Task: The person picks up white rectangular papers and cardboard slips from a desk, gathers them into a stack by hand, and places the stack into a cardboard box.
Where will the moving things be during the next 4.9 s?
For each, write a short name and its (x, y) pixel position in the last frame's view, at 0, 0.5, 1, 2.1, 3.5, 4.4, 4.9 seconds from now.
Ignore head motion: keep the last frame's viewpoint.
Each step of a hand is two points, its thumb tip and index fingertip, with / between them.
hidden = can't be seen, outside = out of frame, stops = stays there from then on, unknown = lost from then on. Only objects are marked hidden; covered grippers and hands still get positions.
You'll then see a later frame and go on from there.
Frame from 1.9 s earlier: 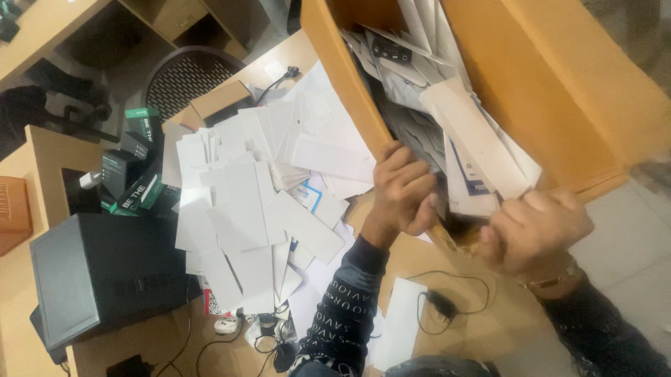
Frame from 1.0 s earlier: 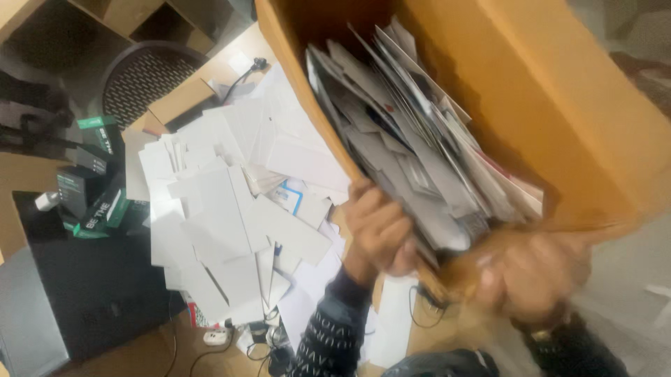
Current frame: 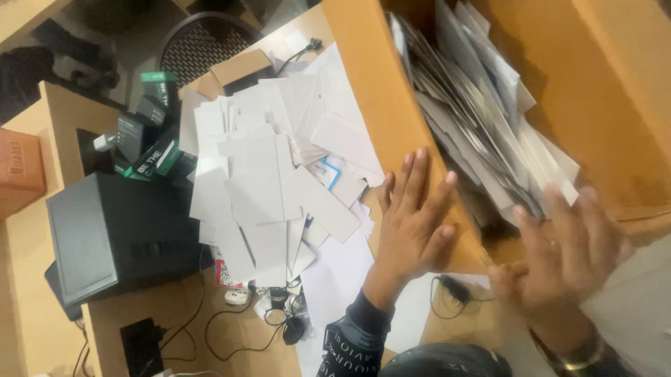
large brown cardboard box: (503, 120) (478, 134) stops
stack of white paper slips: (323, 204) (323, 204) (309, 192) (349, 224) (384, 213) (384, 258) (342, 254)
left hand: (448, 225)/(448, 173) (306, 228)/(282, 212) (278, 205)/(237, 200) (353, 260)/(353, 243) (366, 281)/(343, 263) (349, 295)/(349, 280) (319, 267)/(327, 255)
right hand: (502, 274)/(518, 223) (332, 249)/(339, 230) (316, 219)/(345, 195) (352, 239)/(363, 213) (370, 227)/(376, 216) (384, 263)/(384, 250) (342, 263)/(350, 236)

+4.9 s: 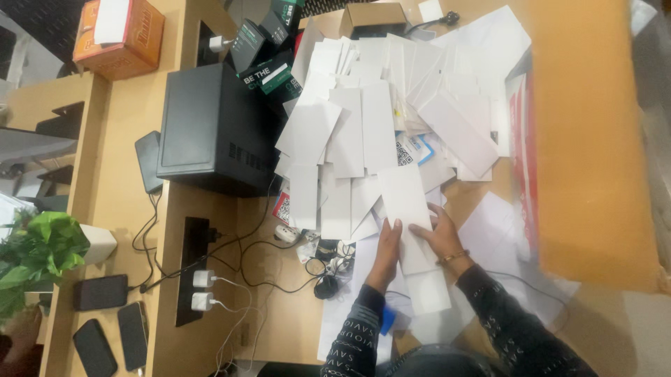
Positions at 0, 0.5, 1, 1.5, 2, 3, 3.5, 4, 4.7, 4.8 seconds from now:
stack of white paper slips: (409, 220) (384, 139) (350, 141) (374, 170) (408, 206) (432, 256) (428, 209) (434, 190) stops
left hand: (394, 220)/(399, 214) (304, 129)/(274, 117) (327, 142)/(303, 138) (354, 174)/(337, 155) (379, 198)/(358, 166) (432, 257)/(408, 242) (421, 230)/(401, 209) (423, 219)/(403, 193) (416, 205)/(396, 176) (417, 203)/(399, 176)
right hand: (411, 227)/(424, 205) (382, 130)/(388, 126) (366, 127)/(391, 122) (387, 163)/(400, 144) (432, 187)/(440, 165) (436, 271)/(437, 256) (436, 238)/(447, 218) (421, 222)/(438, 188) (430, 204)/(433, 187) (430, 203)/(433, 186)

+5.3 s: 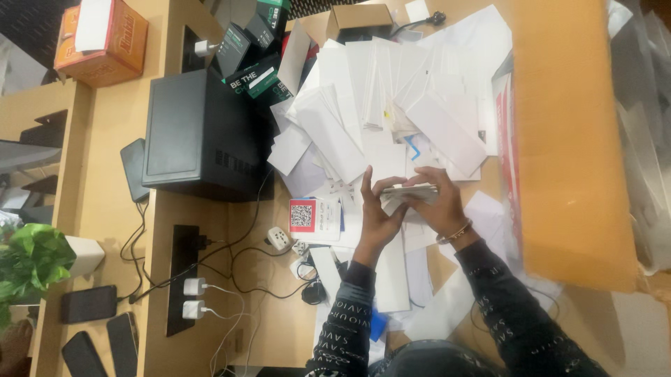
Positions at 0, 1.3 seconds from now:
stack of white paper slips: (409, 194) (419, 208)
left hand: (405, 201)/(369, 166) (402, 212)/(401, 190)
right hand: (405, 197)/(417, 171) (411, 208)/(412, 195)

